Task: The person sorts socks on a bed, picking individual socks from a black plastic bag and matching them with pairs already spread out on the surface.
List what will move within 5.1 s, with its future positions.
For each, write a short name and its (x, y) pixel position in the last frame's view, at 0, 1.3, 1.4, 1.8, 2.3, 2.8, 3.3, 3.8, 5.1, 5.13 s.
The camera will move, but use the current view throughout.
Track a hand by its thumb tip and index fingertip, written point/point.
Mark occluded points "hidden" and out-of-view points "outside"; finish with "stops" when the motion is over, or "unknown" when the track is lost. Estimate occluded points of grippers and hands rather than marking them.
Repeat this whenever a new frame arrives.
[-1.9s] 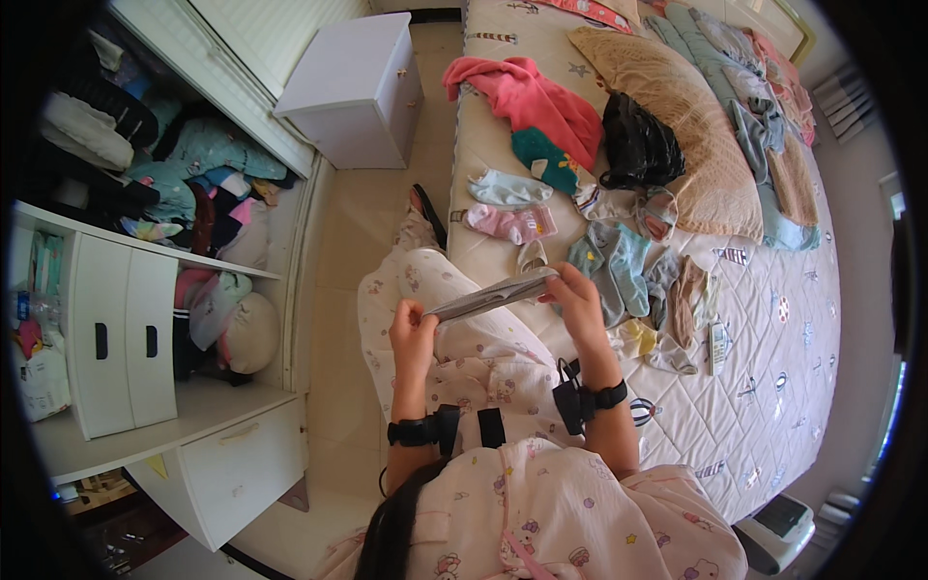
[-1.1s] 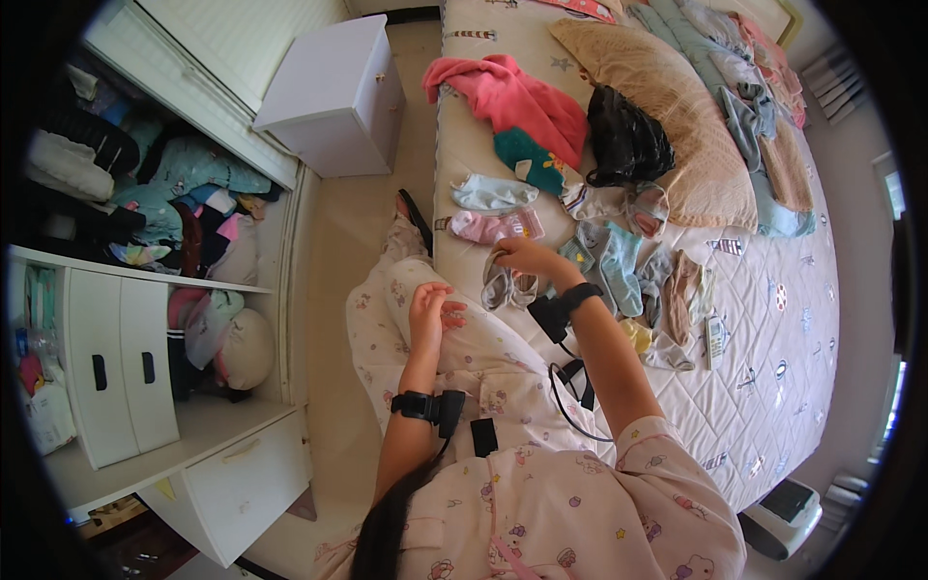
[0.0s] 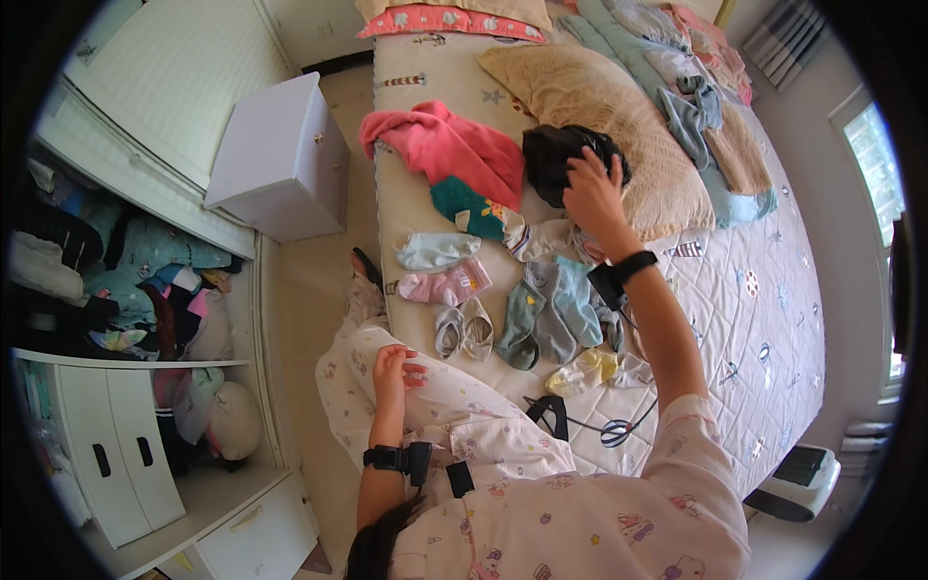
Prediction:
black plastic bag: (568, 161) (383, 396) (381, 401) (370, 395) (445, 174) (458, 217) (367, 372) (387, 399) (410, 411) (412, 405)
left hand: (400, 351)/(403, 350) (365, 426)/(361, 400) (364, 423)/(361, 403) (332, 424)/(336, 398) (343, 328)/(344, 307) (350, 331)/(364, 316) (351, 400)/(320, 376) (347, 440)/(346, 404) (413, 455)/(400, 421) (413, 455)/(402, 423)
right hand: (571, 192)/(571, 182) (407, 396)/(410, 360) (417, 396)/(416, 377) (436, 381)/(424, 356) (517, 206)/(503, 197) (469, 275)/(465, 247) (424, 403)/(424, 368) (401, 416)/(377, 391) (479, 390)/(477, 376) (477, 374)/(476, 360)

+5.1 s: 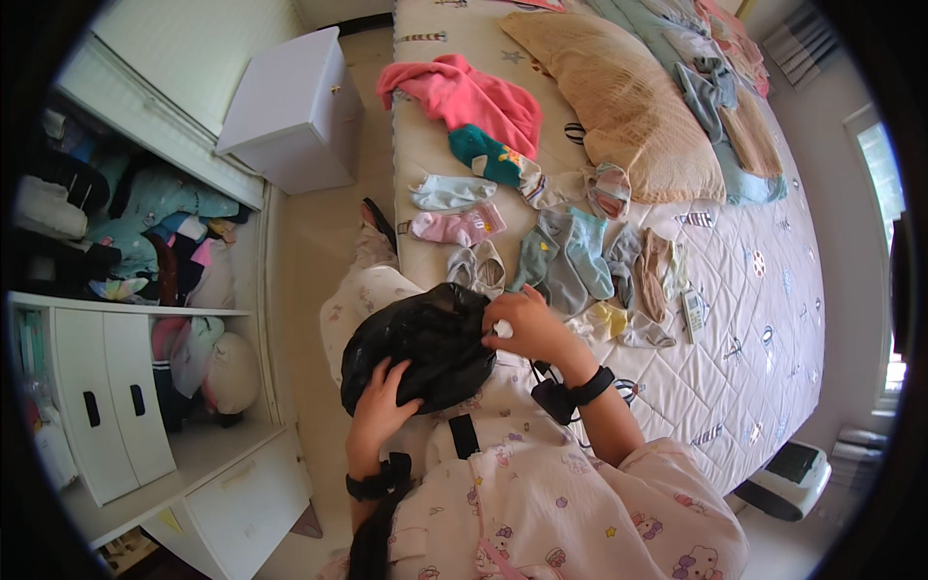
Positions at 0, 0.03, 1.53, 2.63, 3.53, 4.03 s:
black plastic bag: (420, 349) (423, 343) (424, 331) (405, 361) stops
pink sock with smiley face: (458, 228) (458, 228) (469, 224) (372, 334) (410, 351) (404, 336)
pink sock with smiley face: (454, 219) (454, 219) hidden (374, 300) (391, 309) (388, 353)
left hand: (419, 401)/(408, 363) (419, 400)/(409, 365) (393, 352)/(400, 341) (398, 330)/(403, 285) (408, 346)/(401, 308) (381, 348)/(362, 320)
right hand: (493, 332)/(492, 318) (492, 315)/(492, 301) (453, 242)/(451, 223) (461, 350)/(429, 345) (434, 310)/(428, 287) (464, 289)/(451, 262)

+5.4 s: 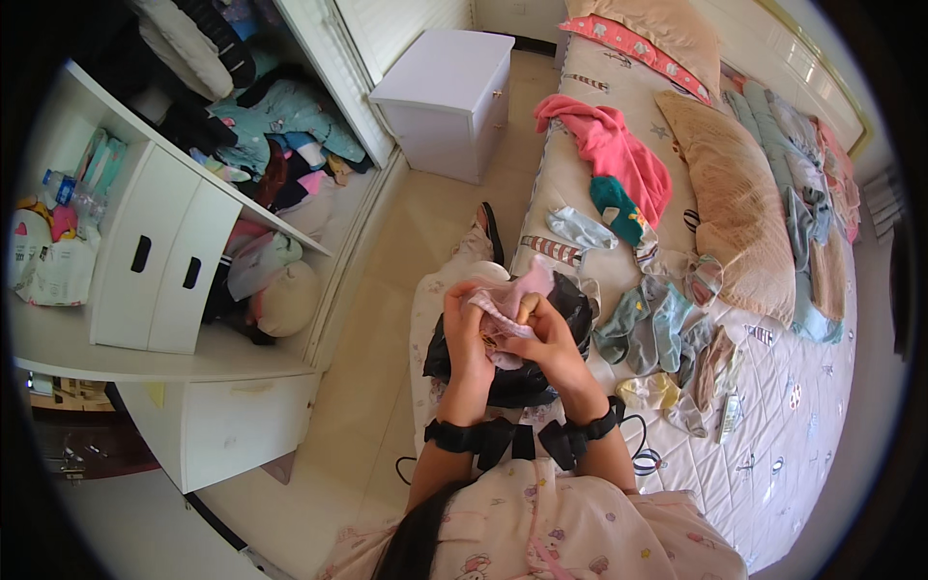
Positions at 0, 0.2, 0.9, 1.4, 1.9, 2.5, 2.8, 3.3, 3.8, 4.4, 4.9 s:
pink sock with smiley face: (512, 304) (514, 319) (531, 317) (523, 311) (524, 324) (534, 323) (519, 323) (526, 320) (504, 324) (497, 328) (512, 352)
pink sock with smiley face: (489, 328) (468, 297) (496, 302) (505, 343) (496, 287) (487, 295) (487, 298) (486, 293) (477, 298) (483, 308) (512, 323)
left hand: (480, 296)/(475, 285) (514, 326)/(495, 296) (536, 329)/(543, 324) (506, 323)/(507, 323) (529, 333)/(510, 314) (540, 326)/(511, 290) (512, 312)/(484, 280) (529, 325)/(503, 288) (505, 318)/(480, 286) (472, 308)/(472, 292) (507, 348)/(508, 291)
right hand: (516, 332)/(526, 323) (531, 314)/(536, 283) (556, 318)/(550, 293) (531, 338)/(533, 310) (540, 324)/(535, 304) (543, 324)/(544, 293) (517, 346)/(513, 318) (537, 329)/(536, 294) (519, 327)/(524, 290) (512, 340)/(522, 312) (535, 364)/(536, 329)

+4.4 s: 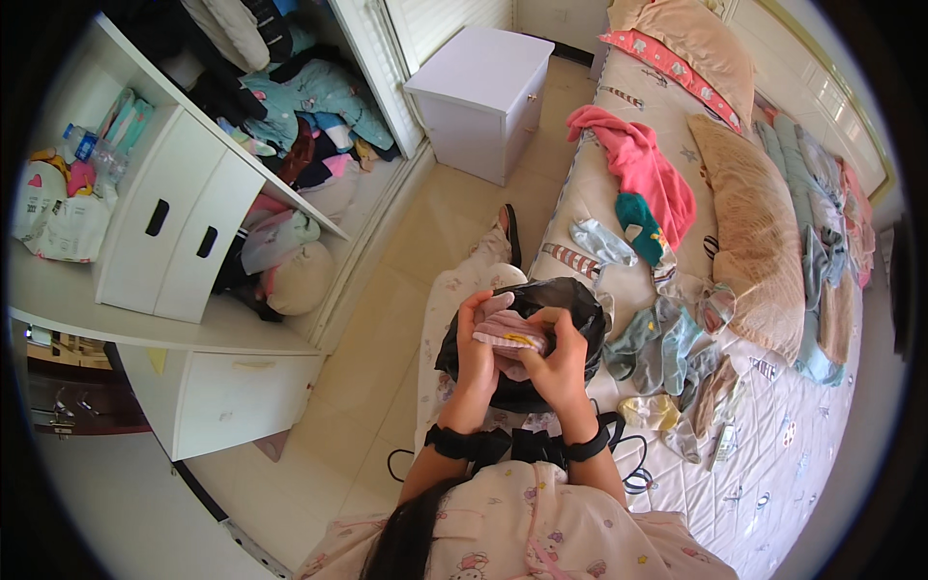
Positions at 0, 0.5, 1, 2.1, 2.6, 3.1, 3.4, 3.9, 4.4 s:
pink sock with smiley face: (512, 333) (526, 359) (524, 329) (536, 336) (556, 334) (566, 324) (558, 310) (576, 331) (523, 342)
pink sock with smiley face: (500, 312) (529, 330) (511, 336) (478, 302) (475, 341) (473, 329) (476, 330) (467, 324) (452, 319)
left hand: (489, 310)/(491, 294) (523, 355)/(529, 298) (503, 317)/(499, 283) (507, 310)/(483, 275) (467, 312)/(461, 278) (480, 316)/(458, 276) (486, 331)/(456, 269) (472, 339)/(451, 273) (463, 340)/(435, 283)
right hand: (526, 347)/(539, 320) (547, 373)/(552, 339) (529, 353)/(560, 354) (581, 346)/(579, 361) (662, 330)/(647, 353) (675, 322)/(663, 342) (647, 310)/(638, 330) (684, 327)/(671, 343) (635, 349)/(630, 333)

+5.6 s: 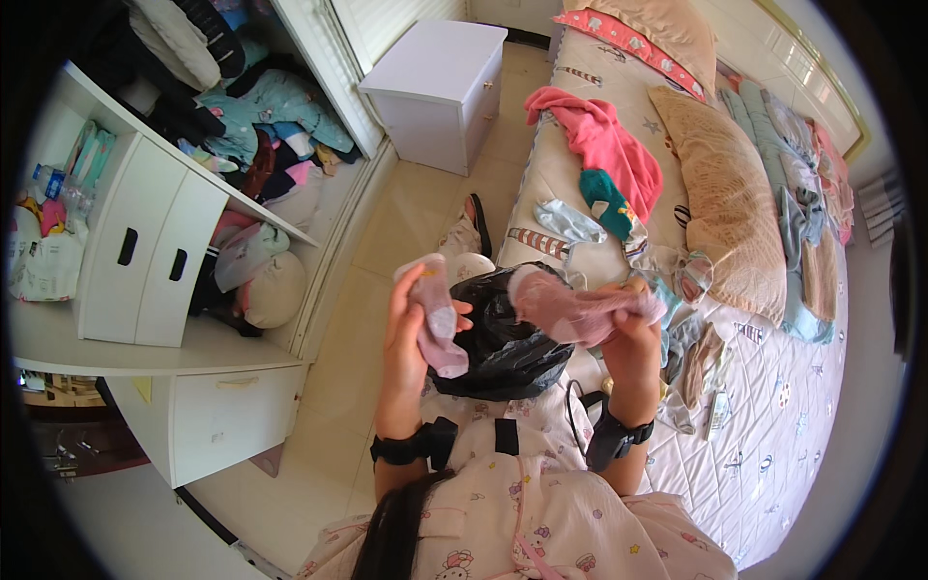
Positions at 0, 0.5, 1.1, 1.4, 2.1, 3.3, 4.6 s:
pink sock with smiley face: (577, 310) (528, 282) (481, 307) (481, 307) (495, 315) (514, 332) (595, 325)
pink sock with smiley face: (436, 319) (477, 320) (461, 301) hidden hidden hidden (591, 285)
left hand: (414, 302)/(421, 266) (464, 316)/(490, 308) (467, 309)/(480, 297) (482, 313)/(490, 297) (505, 335)/(504, 317) (519, 349)/(491, 285) (546, 353)/(544, 354)
right hand: (617, 313)/(622, 298) (539, 349)/(541, 330) (527, 322)/(528, 312) (511, 326)/(512, 316) (523, 338)/(529, 330) (529, 304)/(536, 290) (639, 309)/(639, 283)

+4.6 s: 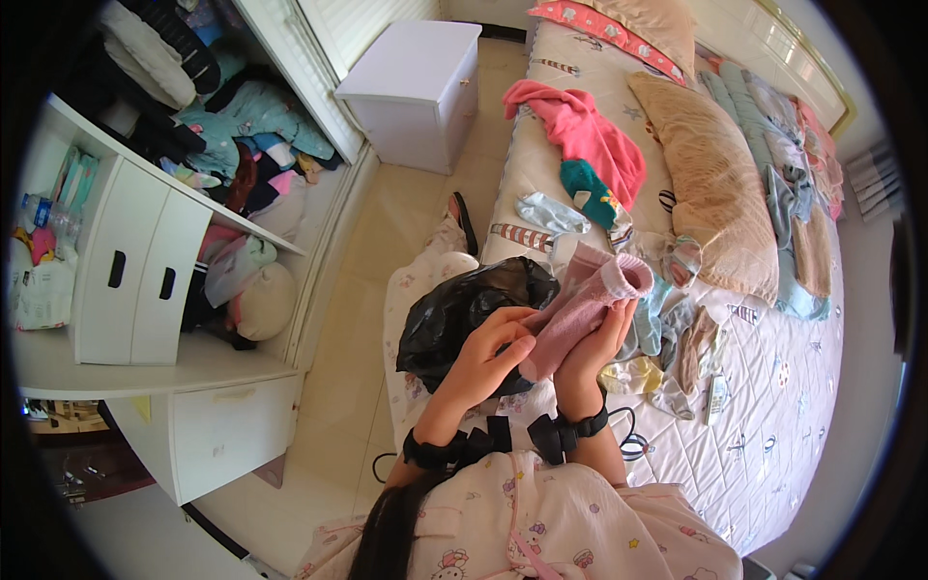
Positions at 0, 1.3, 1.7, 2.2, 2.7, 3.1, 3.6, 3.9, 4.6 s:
pink sock with smiley face: (580, 316) (565, 306) (545, 316) (453, 298) (453, 285) (454, 285) (471, 302) (471, 294) (480, 302)
pink sock with smiley face: (574, 275) hidden hidden hidden (442, 249) (463, 263) (490, 281) hidden hidden
left hand: (531, 347)/(530, 348) (522, 350)/(521, 326) (528, 375)/(532, 339) (463, 301)/(462, 272) (445, 286)/(478, 265) (480, 318)/(477, 275) (467, 310)/(480, 281) (455, 304)/(475, 276) (452, 295)/(467, 274)
right hand: (624, 297)/(624, 271) (606, 275)/(606, 259) (577, 271)/(580, 248) (504, 340)/(473, 326) (493, 321)/(512, 317) (503, 346)/(490, 335) (489, 357)/(490, 331) (485, 333)/(495, 307) (484, 344)/(483, 307)

